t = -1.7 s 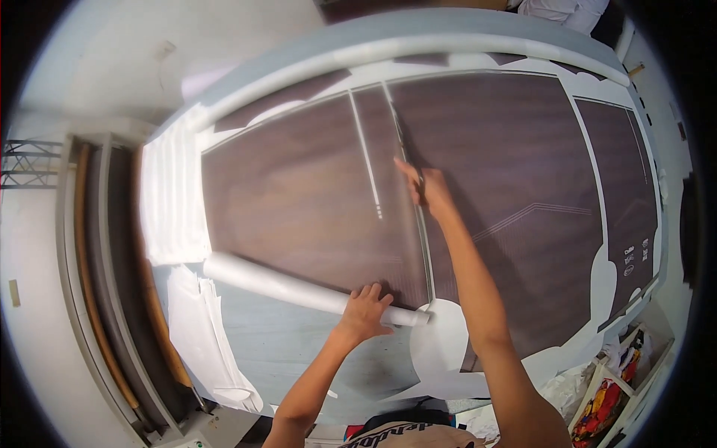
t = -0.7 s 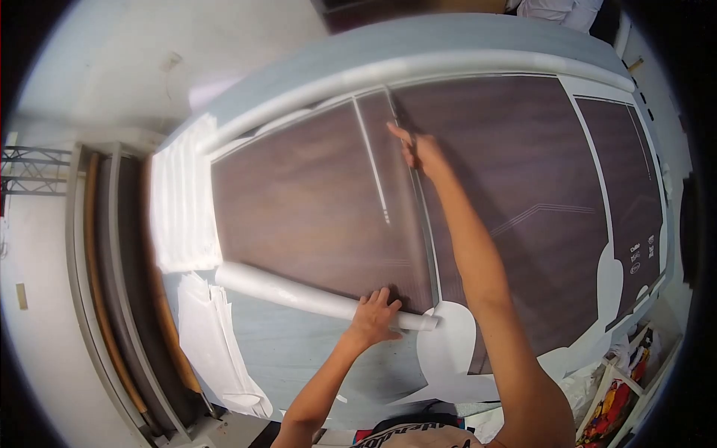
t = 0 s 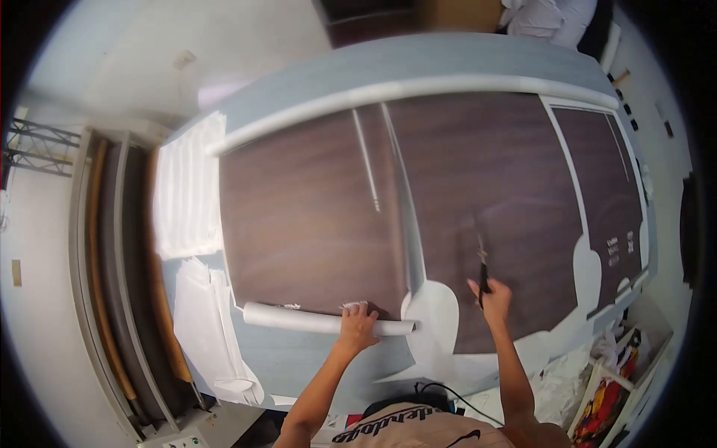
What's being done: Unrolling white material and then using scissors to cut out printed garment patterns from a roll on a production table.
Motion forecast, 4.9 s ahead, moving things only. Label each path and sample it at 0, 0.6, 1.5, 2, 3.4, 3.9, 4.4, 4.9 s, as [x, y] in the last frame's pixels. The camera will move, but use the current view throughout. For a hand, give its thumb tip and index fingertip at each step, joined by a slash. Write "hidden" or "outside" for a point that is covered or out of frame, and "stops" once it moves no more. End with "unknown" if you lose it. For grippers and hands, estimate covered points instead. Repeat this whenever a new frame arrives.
large black scissors: [483, 267] [569, 354] [591, 329] [593, 321] [448, 171] [382, 372] [395, 417] [406, 430]
roll of paper printed with brown garment patterns: [493, 202] [480, 210] [481, 217] [493, 218] [473, 217] stops
brown jersey front paper panel with logos: [308, 224] [312, 248] [321, 278] [321, 276] [308, 278] stops
left hand: [377, 337]/[375, 314] [357, 364]/[359, 351] [369, 375]/[369, 372] [386, 369]/[379, 364] [406, 356]/[390, 350] outside outside outside
right hand: [473, 282]/[481, 292] [559, 344]/[555, 357] [571, 335]/[567, 343] [580, 324]/[580, 328] [444, 180]/[446, 162] [404, 381]/[403, 369] [409, 422]/[420, 416] [416, 437]/[413, 428]

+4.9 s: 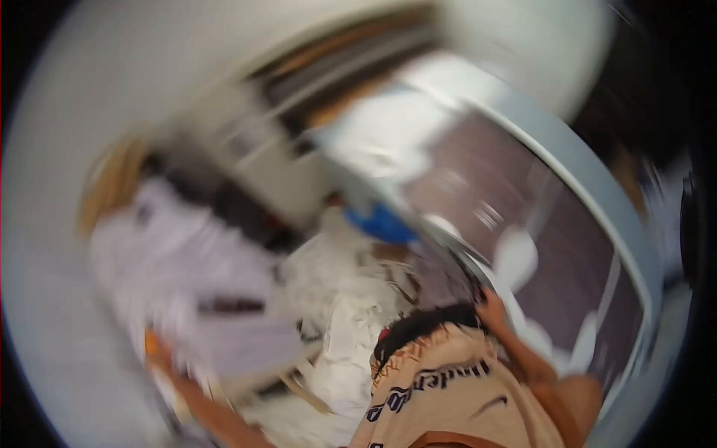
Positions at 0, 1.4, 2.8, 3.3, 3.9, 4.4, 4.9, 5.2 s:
large black scissors: [475, 286] [559, 340] [569, 340] [590, 202] [574, 171] [570, 167] [568, 165] [566, 162]
orange infrared thermometer gun: [151, 343] [572, 217] [590, 183] stops
left hand: [186, 259]/[180, 253] [572, 222]/[572, 213] [588, 197]/[587, 184] [558, 185]/[556, 175] [554, 175]/[551, 167] stops
right hand: [473, 301]/[478, 290] [551, 336]/[557, 347] [557, 339]/[565, 343] [588, 205]/[590, 214] [577, 173]/[579, 183] [574, 170]/[578, 175] [572, 169]/[577, 174] [569, 164]/[573, 171]

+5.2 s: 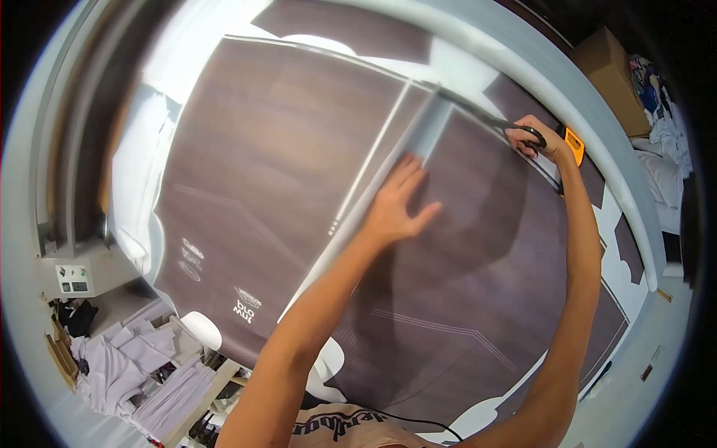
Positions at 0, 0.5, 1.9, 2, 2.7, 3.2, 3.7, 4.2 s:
large black scissors: [500, 123] [480, 111] [424, 70] [424, 69] [403, 62] [372, 54] [340, 45] [316, 38]
left hand: [435, 205]/[425, 171] [435, 213]/[424, 176] [438, 216]/[426, 177] stops
right hand: [506, 131]/[519, 148] [486, 119]/[502, 137] [425, 77]/[449, 93] [425, 76]/[449, 92] [404, 67]/[431, 81] [375, 56]/[404, 71] [348, 53]/[378, 61] [320, 41]/[348, 50]

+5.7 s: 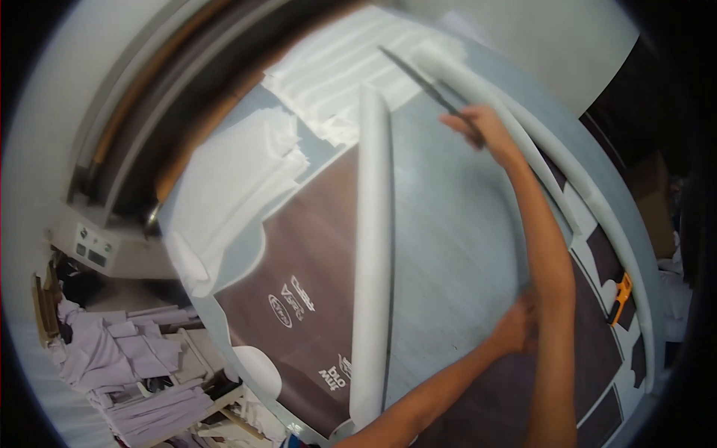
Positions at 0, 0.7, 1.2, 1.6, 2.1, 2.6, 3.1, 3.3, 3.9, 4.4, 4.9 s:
large black scissors: [439, 99] outside outside outside outside outside outside outside outside outside outside
roll of paper printed with brown garment patterns: [521, 381] [521, 381] [521, 381] [521, 381] [521, 381] [521, 381] outside outside outside outside outside
brown jersey front paper panel with logos: [319, 286] [300, 337] [339, 318] [289, 383] [315, 366] stops
left hand: [540, 337]/[545, 298] [292, 398]/[293, 398] [272, 352]/[276, 343] [197, 408]/[213, 392] [229, 378]/[219, 369] outside outside/[342, 447] outside outside outside/[348, 446] outside/[346, 442]
right hand: [447, 121]/[466, 139] outside outside outside outside outside outside outside outside outside outside

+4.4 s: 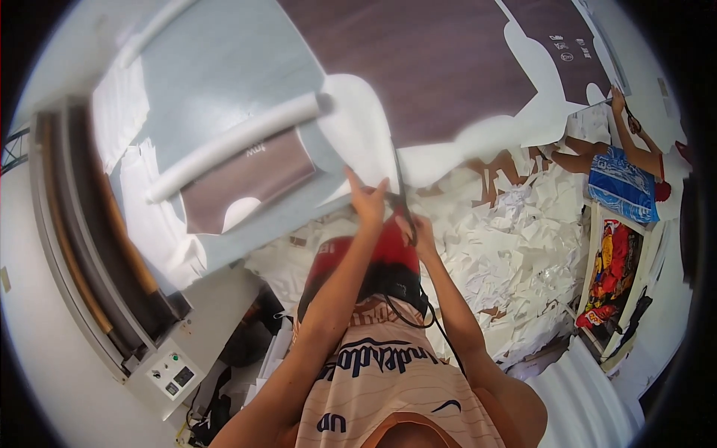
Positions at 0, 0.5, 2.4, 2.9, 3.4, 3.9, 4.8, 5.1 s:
large black scissors: [404, 204] [389, 145] [412, 147] [447, 156] [506, 241] [530, 252] [563, 196] [572, 174]
roll of paper printed with brown garment patterns: [409, 56] [405, 38] [374, 16] stops
brown jersey front paper panel with logos: [244, 170] [244, 170] [223, 193] [178, 145] outside [414, 25] [531, 42] [523, 32]
rounded white paper scrap: [358, 129] [346, 129] [318, 196] stops
left hand: [384, 182]/[344, 169] [375, 185]/[337, 170] [242, 208]/[245, 231] [152, 129]/[155, 127] unknown
right hand: [394, 218]/[404, 228] [388, 162]/[402, 172] [426, 169]/[441, 181] [446, 184]/[453, 199] [499, 254]/[491, 265] [519, 262]/[509, 280] [559, 212]/[555, 230] [570, 195]/[570, 213]

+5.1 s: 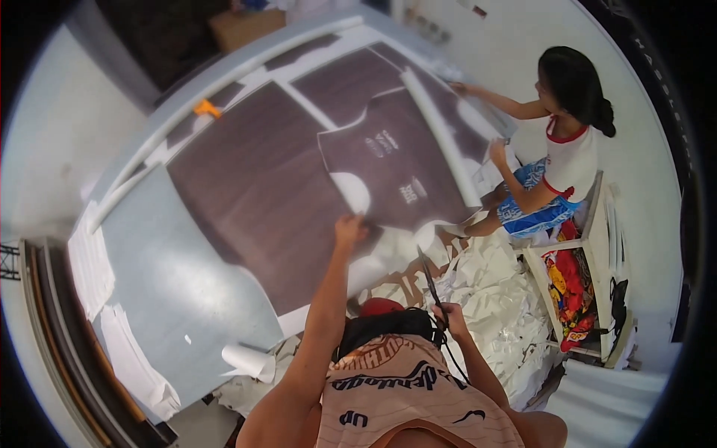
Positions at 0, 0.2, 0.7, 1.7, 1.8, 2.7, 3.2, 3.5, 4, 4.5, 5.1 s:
large black scissors: [432, 288] [443, 292] [431, 292] [384, 335] [382, 334] [358, 307] [336, 295] [325, 297] [314, 304] [313, 314] [388, 271]
roll of paper printed with brown garment patterns: [263, 196] [263, 196] [263, 196] [263, 196] [263, 196] [293, 228] [285, 225] [277, 227] [266, 219] [275, 225] [254, 212]
small white paper strip: hidden hidden [304, 322] [304, 322] [304, 322] [301, 318] [296, 321] [290, 325] [292, 325] [286, 351] hidden
left hand: [361, 213]/[359, 214] [371, 208]/[369, 208] [344, 267]/[347, 268] [317, 325]/[319, 323] [322, 322]/[324, 320] [322, 315]/[326, 315] [321, 316]/[325, 316] [317, 317]/[322, 317] [319, 322]/[323, 322] [299, 337]/[313, 329] [319, 288]/[316, 287]
right hand: [433, 306]/[439, 319] [441, 306]/[447, 320] [429, 312]/[435, 317] [396, 345]/[404, 350] [393, 345]/[401, 349] [369, 315]/[383, 308] [350, 303]/[359, 290] [334, 304]/[344, 290] [323, 312]/[334, 300] [335, 324]/[347, 312] [390, 285]/[399, 293]

